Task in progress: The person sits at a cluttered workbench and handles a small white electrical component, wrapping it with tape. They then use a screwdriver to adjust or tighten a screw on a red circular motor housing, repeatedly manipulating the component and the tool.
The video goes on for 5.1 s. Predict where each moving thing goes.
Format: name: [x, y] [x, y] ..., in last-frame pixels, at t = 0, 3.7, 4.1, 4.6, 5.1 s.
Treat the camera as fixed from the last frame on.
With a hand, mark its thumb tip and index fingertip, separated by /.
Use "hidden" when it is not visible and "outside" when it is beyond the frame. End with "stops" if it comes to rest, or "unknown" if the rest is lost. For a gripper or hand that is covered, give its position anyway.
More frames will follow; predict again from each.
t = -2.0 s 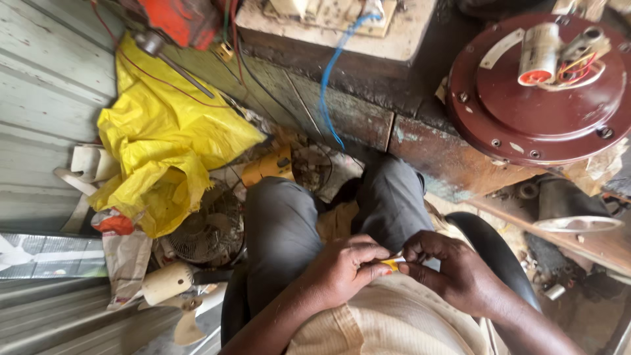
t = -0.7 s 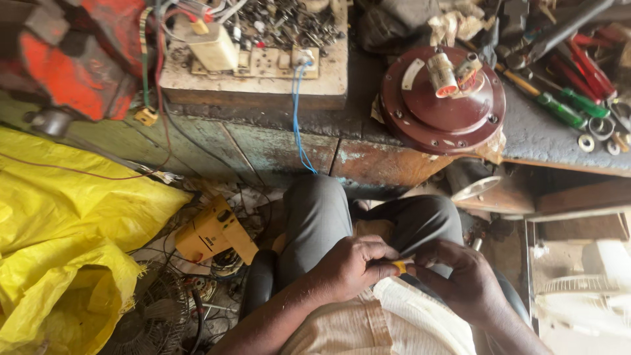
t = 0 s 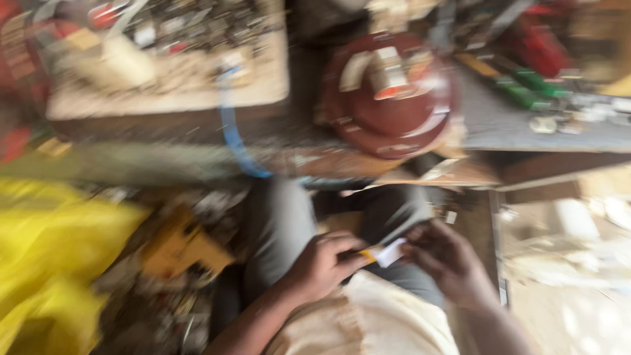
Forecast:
white paper outer wrapper: [390, 252] [494, 162] [400, 265] [391, 291] [380, 254]
right hand: [411, 250]/[411, 242] [493, 181]/[496, 162] [412, 272]/[412, 262] [399, 307]/[401, 284] [386, 278]/[392, 256]

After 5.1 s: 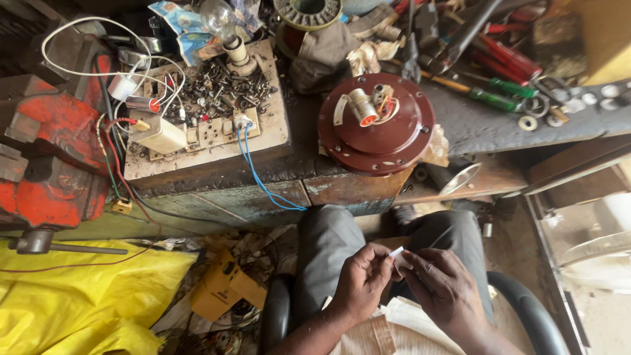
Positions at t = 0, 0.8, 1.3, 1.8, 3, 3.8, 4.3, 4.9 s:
white paper outer wrapper: [397, 253] [394, 234] [395, 239] [395, 239] [399, 236] [397, 245] [397, 250] [402, 242]
left hand: [391, 259]/[395, 261] [389, 242]/[392, 243] [393, 243]/[393, 245] [391, 235]/[387, 243] [398, 248]/[398, 239] [395, 255]/[396, 251] [391, 253]/[392, 250] [396, 248]/[397, 246]
right hand: [406, 275]/[407, 253] [401, 246]/[403, 236] [400, 250]/[401, 244] [401, 254]/[403, 248] [402, 249]/[401, 233] [404, 259]/[403, 251] [408, 254]/[409, 248] [408, 257]/[406, 252]

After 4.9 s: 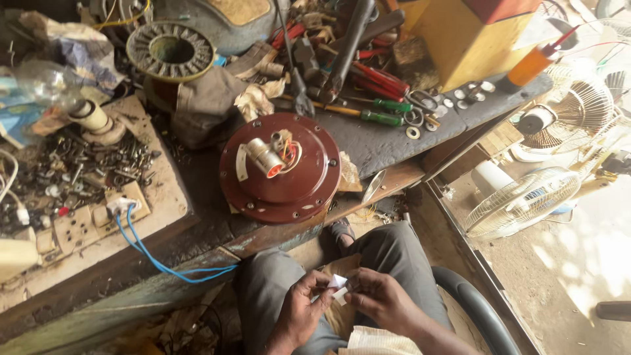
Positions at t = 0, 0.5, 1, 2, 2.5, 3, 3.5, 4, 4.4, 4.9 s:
white paper outer wrapper: [336, 282] [336, 284] [337, 284] [313, 283] [318, 276] [327, 287] hidden hidden hidden hidden
translucent blade sleeve: [340, 295] [338, 299] [391, 178] [371, 144] stops
left hand: [333, 290]/[333, 286] [331, 289]/[332, 282] [329, 284]/[331, 282] [313, 281]/[319, 272] [315, 283]/[318, 277] [324, 287]/[328, 283] [331, 288]/[330, 278] [326, 286]/[327, 281] [326, 287]/[326, 286] [333, 296]/[321, 286]
right hand: [347, 297]/[344, 292] [348, 302]/[346, 296] [401, 188]/[399, 179] [337, 301]/[321, 290] [335, 294]/[324, 282] [335, 293]/[331, 282] [338, 299]/[333, 283] [345, 301]/[331, 286] [342, 293]/[341, 282] [351, 310]/[346, 301]

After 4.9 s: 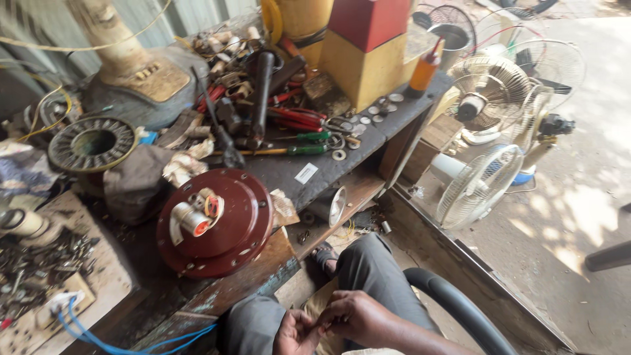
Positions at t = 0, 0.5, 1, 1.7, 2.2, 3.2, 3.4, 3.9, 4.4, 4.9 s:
translucent blade sleeve: [307, 173] [307, 173] [307, 173] [307, 173] [307, 173] [307, 173] [303, 190] [319, 261] [340, 349] outside
left hand: [322, 323]/[309, 317] [316, 323]/[311, 317] [342, 305]/[342, 302] [492, 237]/[511, 209] [409, 251]/[409, 241] [329, 315]/[328, 309] unknown
right hand: [330, 333]/[323, 325] [333, 330]/[329, 321] [359, 307]/[360, 299] [510, 241]/[527, 238] [415, 278]/[417, 255] [316, 216]/[304, 168] [315, 213]/[302, 181] [342, 293]/[327, 289] outside outside

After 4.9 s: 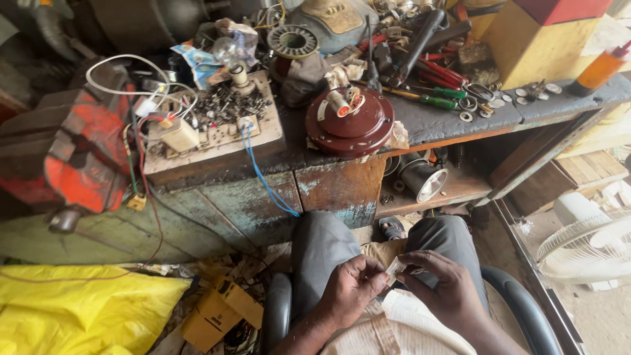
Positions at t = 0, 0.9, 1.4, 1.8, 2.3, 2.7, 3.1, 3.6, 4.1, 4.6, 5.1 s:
left hand: [385, 279]/[385, 276] [387, 280]/[387, 269] [388, 273]/[385, 256] [393, 283]/[389, 261] [391, 273]/[386, 254] [391, 262]/[386, 247] [391, 260]/[391, 250] [394, 260]/[390, 252] [405, 276]/[398, 258] [391, 265]/[390, 260] [385, 261]/[383, 259]
right hand: [403, 279]/[404, 258] [413, 277]/[407, 271] [407, 289]/[404, 275] [406, 290]/[404, 275] [408, 278]/[403, 270] [410, 271]/[404, 262] [408, 272]/[402, 267] [406, 270]/[401, 270] [406, 275]/[400, 270] [404, 273]/[401, 272] [409, 270]/[408, 270]

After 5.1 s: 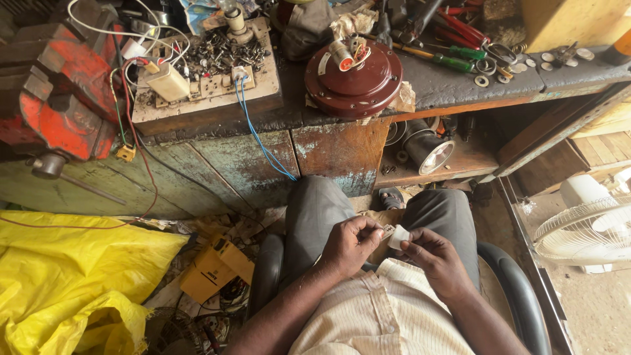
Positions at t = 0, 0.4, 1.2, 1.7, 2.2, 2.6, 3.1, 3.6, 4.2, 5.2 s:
red circular fan motor housing: [353, 77] [353, 77] [353, 77] [353, 77] [354, 87] [357, 91] [354, 85] stops
small metal razor blade: [385, 232] [380, 227] [390, 235] [403, 196] [408, 123] [394, 86] hidden hidden hidden [361, 68]
left hand: [381, 234]/[379, 232] [377, 230]/[377, 230] [384, 237]/[383, 235] [331, 115]/[322, 102] [348, 86]/[330, 51] [334, 71]/[334, 52] [335, 60]/[328, 51] [331, 63]/[326, 50] [348, 65]/[330, 43] [347, 68]/[334, 48]
right hand: [405, 245]/[404, 244] [557, 217]/[572, 200] [398, 242]/[396, 232] [407, 197]/[405, 192] [413, 127]/[413, 120] [400, 90]/[401, 79] [391, 83]/[395, 82] [387, 76]/[390, 75] [367, 77]/[368, 70] [366, 74]/[368, 70]

